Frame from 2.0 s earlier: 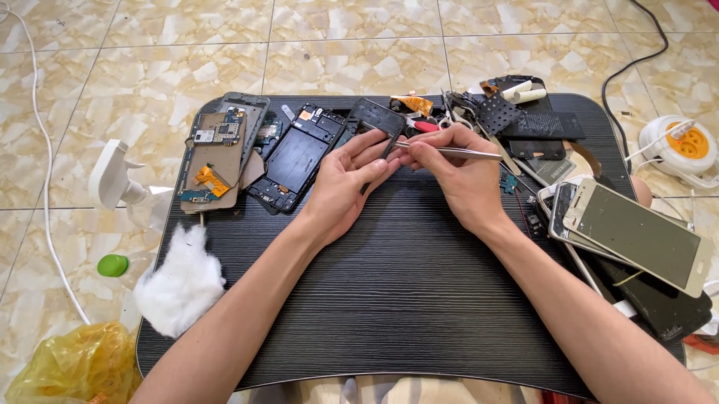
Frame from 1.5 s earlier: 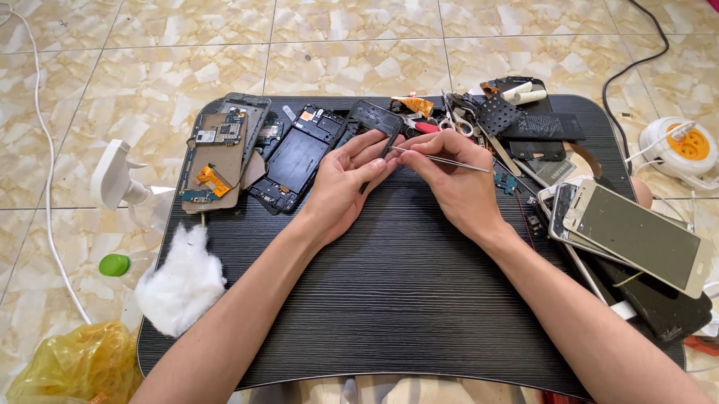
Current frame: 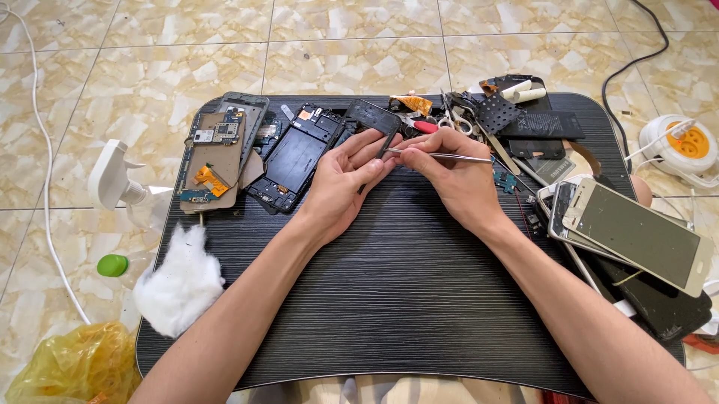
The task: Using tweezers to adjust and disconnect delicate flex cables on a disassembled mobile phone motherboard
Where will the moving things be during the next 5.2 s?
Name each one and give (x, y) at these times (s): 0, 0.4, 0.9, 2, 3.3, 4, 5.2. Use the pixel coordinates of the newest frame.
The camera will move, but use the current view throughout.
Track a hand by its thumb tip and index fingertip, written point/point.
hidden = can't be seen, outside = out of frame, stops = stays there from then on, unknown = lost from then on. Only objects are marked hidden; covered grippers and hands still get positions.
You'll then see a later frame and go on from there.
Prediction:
right hand: (401, 153)/(409, 154) (408, 147)/(414, 149) (403, 151)/(412, 151) (403, 148)/(413, 152) (408, 142)/(415, 149) (414, 141)/(421, 153) (407, 145)/(414, 152)

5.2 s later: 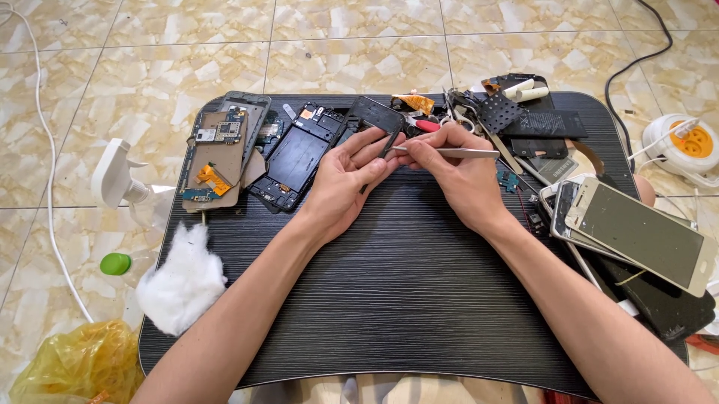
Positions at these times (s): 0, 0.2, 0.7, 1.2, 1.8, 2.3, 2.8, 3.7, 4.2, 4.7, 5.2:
left hand: (383, 163)/(381, 126) (383, 163)/(382, 126) (385, 165)/(385, 127) (383, 163)/(381, 126) (382, 163)/(381, 126) (383, 163)/(381, 126) (383, 163)/(381, 125) (384, 163)/(374, 140) (381, 147)/(386, 152) (381, 151)/(380, 135) (392, 172)/(385, 123)
right hand: (407, 144)/(414, 151) (406, 145)/(413, 150) (403, 144)/(411, 150) (411, 141)/(416, 151) (404, 145)/(413, 151) (403, 150)/(411, 154) (410, 141)/(416, 149) (418, 134)/(425, 146) (416, 134)/(423, 146) (422, 131)/(432, 146) (424, 132)/(431, 144)

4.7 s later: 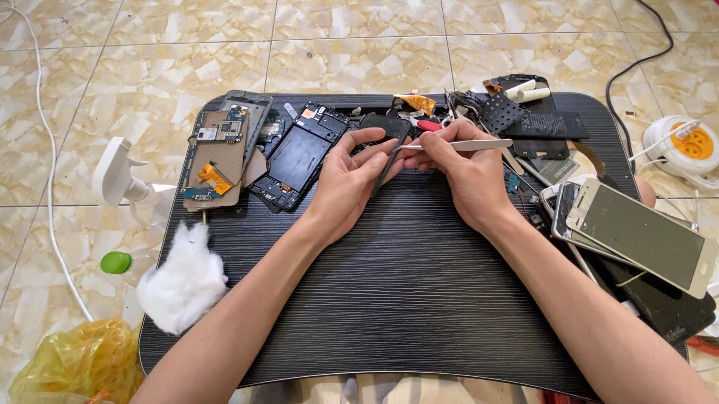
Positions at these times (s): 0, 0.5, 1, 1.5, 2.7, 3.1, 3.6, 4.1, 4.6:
black-bordered phone front glass: (373, 147) (371, 146) (369, 141) (366, 141) (390, 137) (391, 136) (393, 133) (363, 117) (340, 113)
left hand: (382, 151)/(381, 135) (393, 173)/(386, 124) (389, 173)/(386, 121) (386, 174)/(380, 131) (400, 170)/(398, 132) (373, 165)/(402, 147) (391, 160)/(400, 147) (377, 152)/(387, 148) (361, 141)/(373, 135)
right hand: (423, 132)/(433, 147) (425, 132)/(432, 145) (419, 138)/(425, 152) (415, 141)/(419, 156) (454, 109)/(424, 128) (465, 108)/(436, 129) (473, 107)/(439, 127) (501, 107)/(432, 130) (482, 105)/(409, 130)

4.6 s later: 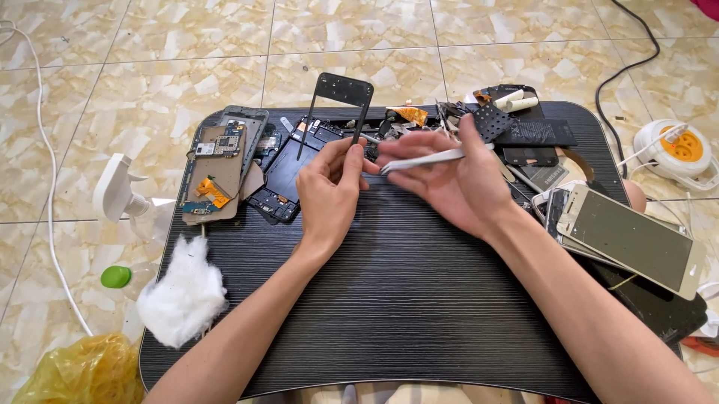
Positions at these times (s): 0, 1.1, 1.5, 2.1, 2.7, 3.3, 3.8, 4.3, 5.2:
black-bordered phone front glass: (335, 121) (348, 126) (338, 125) (326, 122) (336, 131) (368, 139) (372, 139) (368, 133) (365, 133)
metal tweezers: (437, 157) (430, 160) (428, 169) (424, 177) (420, 178) (458, 154) (451, 148) stops
left hand: (356, 149)/(368, 143) (363, 154)/(373, 149) (354, 149)/(365, 143) (346, 146)/(357, 139) (355, 154)/(363, 140) (380, 163)/(390, 143) (383, 170)/(394, 143) stops
right hand: (474, 112)/(403, 137) (466, 116)/(399, 146) (458, 118)/(391, 142) (440, 128)/(381, 161) (443, 125)/(380, 160) (429, 138)/(430, 141) (418, 149)/(424, 138) (412, 153)/(422, 142) (413, 151)/(422, 145)

